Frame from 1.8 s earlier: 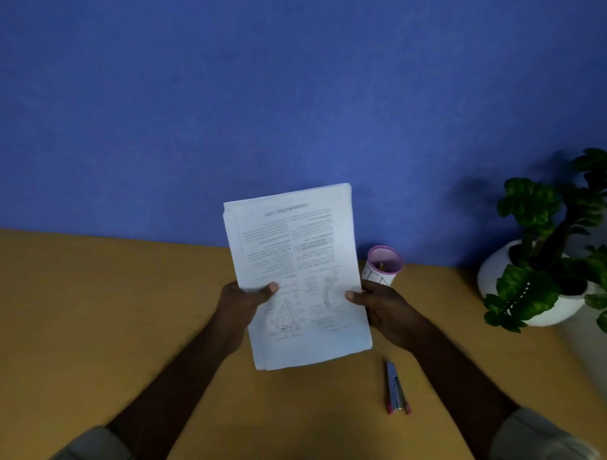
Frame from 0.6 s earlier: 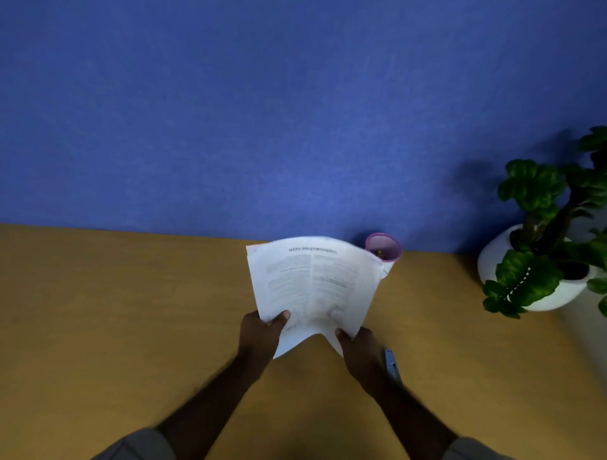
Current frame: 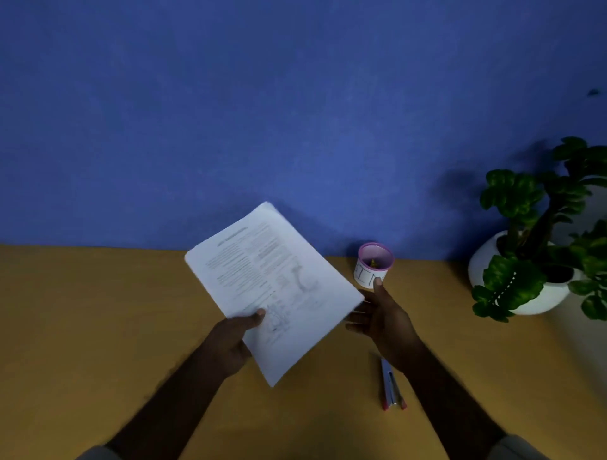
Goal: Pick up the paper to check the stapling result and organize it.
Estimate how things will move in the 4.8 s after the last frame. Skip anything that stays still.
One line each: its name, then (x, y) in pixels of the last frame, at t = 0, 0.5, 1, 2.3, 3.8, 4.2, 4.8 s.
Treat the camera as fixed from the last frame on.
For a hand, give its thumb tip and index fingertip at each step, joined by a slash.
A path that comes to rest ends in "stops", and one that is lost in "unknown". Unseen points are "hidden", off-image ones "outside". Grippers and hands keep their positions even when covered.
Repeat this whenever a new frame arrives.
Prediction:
stack of printed white papers: (272, 285) (283, 293) (319, 329) (322, 286) (302, 280) (316, 307) (316, 324)
left hand: (266, 312)/(269, 298) (286, 315)/(281, 298) (297, 289)/(275, 225) (286, 232)/(289, 220) (245, 248)/(268, 251) (239, 278)/(256, 281) (264, 306)/(269, 308)
right hand: (371, 282)/(346, 292) (334, 298)/(329, 285) (341, 286)/(332, 280) (364, 242)/(355, 232) (362, 290)/(339, 283) (367, 312)/(358, 295) (364, 327)/(358, 317)

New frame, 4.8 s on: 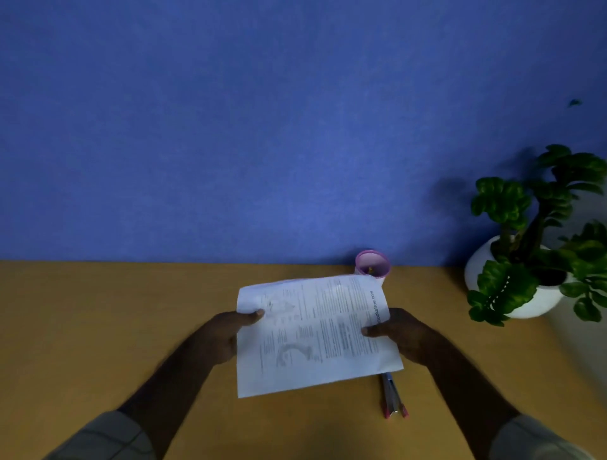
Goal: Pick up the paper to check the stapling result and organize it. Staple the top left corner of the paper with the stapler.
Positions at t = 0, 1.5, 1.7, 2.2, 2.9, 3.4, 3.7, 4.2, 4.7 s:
stack of printed white papers: (315, 333) (314, 301) (322, 297) (301, 280) (311, 290) (308, 295) (294, 281) (290, 282) (286, 287)
small metal stapler with pink tips: (392, 394) (392, 394) (392, 394) (392, 394) (392, 394) (392, 394) (392, 394) (392, 394) (357, 364)
left hand: (263, 316)/(268, 318) (271, 325)/(270, 329) (260, 302)/(254, 299) (265, 234)/(271, 232) (268, 210)/(261, 208) (272, 231)/(281, 228) (262, 235)/(269, 232) (264, 243)/(271, 242) (267, 245)/(274, 245)
right hand: (363, 334)/(356, 324) (350, 346)/(350, 357) (348, 328)/(361, 319) (310, 282)/(337, 227) (350, 262)/(347, 251) (345, 279)/(344, 264) (369, 304)/(364, 298) (389, 388)/(362, 372) (358, 382)/(361, 367)

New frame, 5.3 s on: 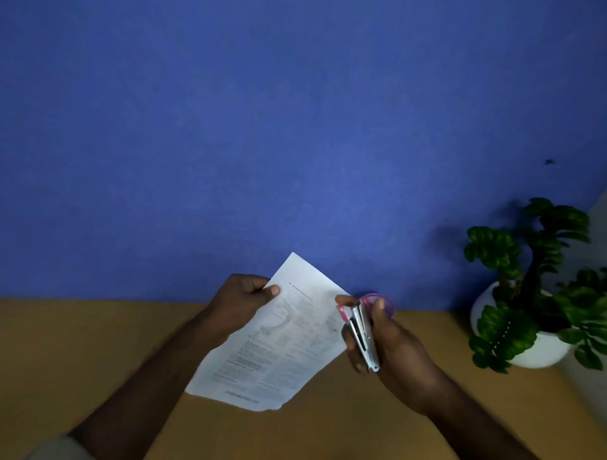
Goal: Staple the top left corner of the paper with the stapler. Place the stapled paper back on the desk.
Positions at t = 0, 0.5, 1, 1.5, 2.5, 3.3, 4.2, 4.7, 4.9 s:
stack of printed white papers: (278, 340) (279, 339) (275, 340) (270, 340) (270, 341) (288, 326) (316, 319) (320, 318) (310, 321)
small metal stapler with pink tips: (361, 335) (402, 269) (377, 254) (359, 251) (356, 254) (397, 301) (410, 411) (415, 423) (415, 423)
left hand: (276, 284)/(285, 288) (281, 274)/(280, 289) (287, 263)/(288, 277) (294, 258)/(296, 265) (302, 258)/(306, 256) (300, 255)/(302, 263) (281, 282)/(292, 285) (279, 277)/(289, 278) (268, 274)/(277, 271)
right hand: (373, 296)/(336, 303) (424, 224)/(367, 240) (362, 267)/(349, 248) (334, 274)/(321, 247) (326, 276)/(318, 262) (375, 284)/(378, 292) (400, 410)/(423, 400) (346, 351)/(339, 331) (347, 341)/(340, 329)

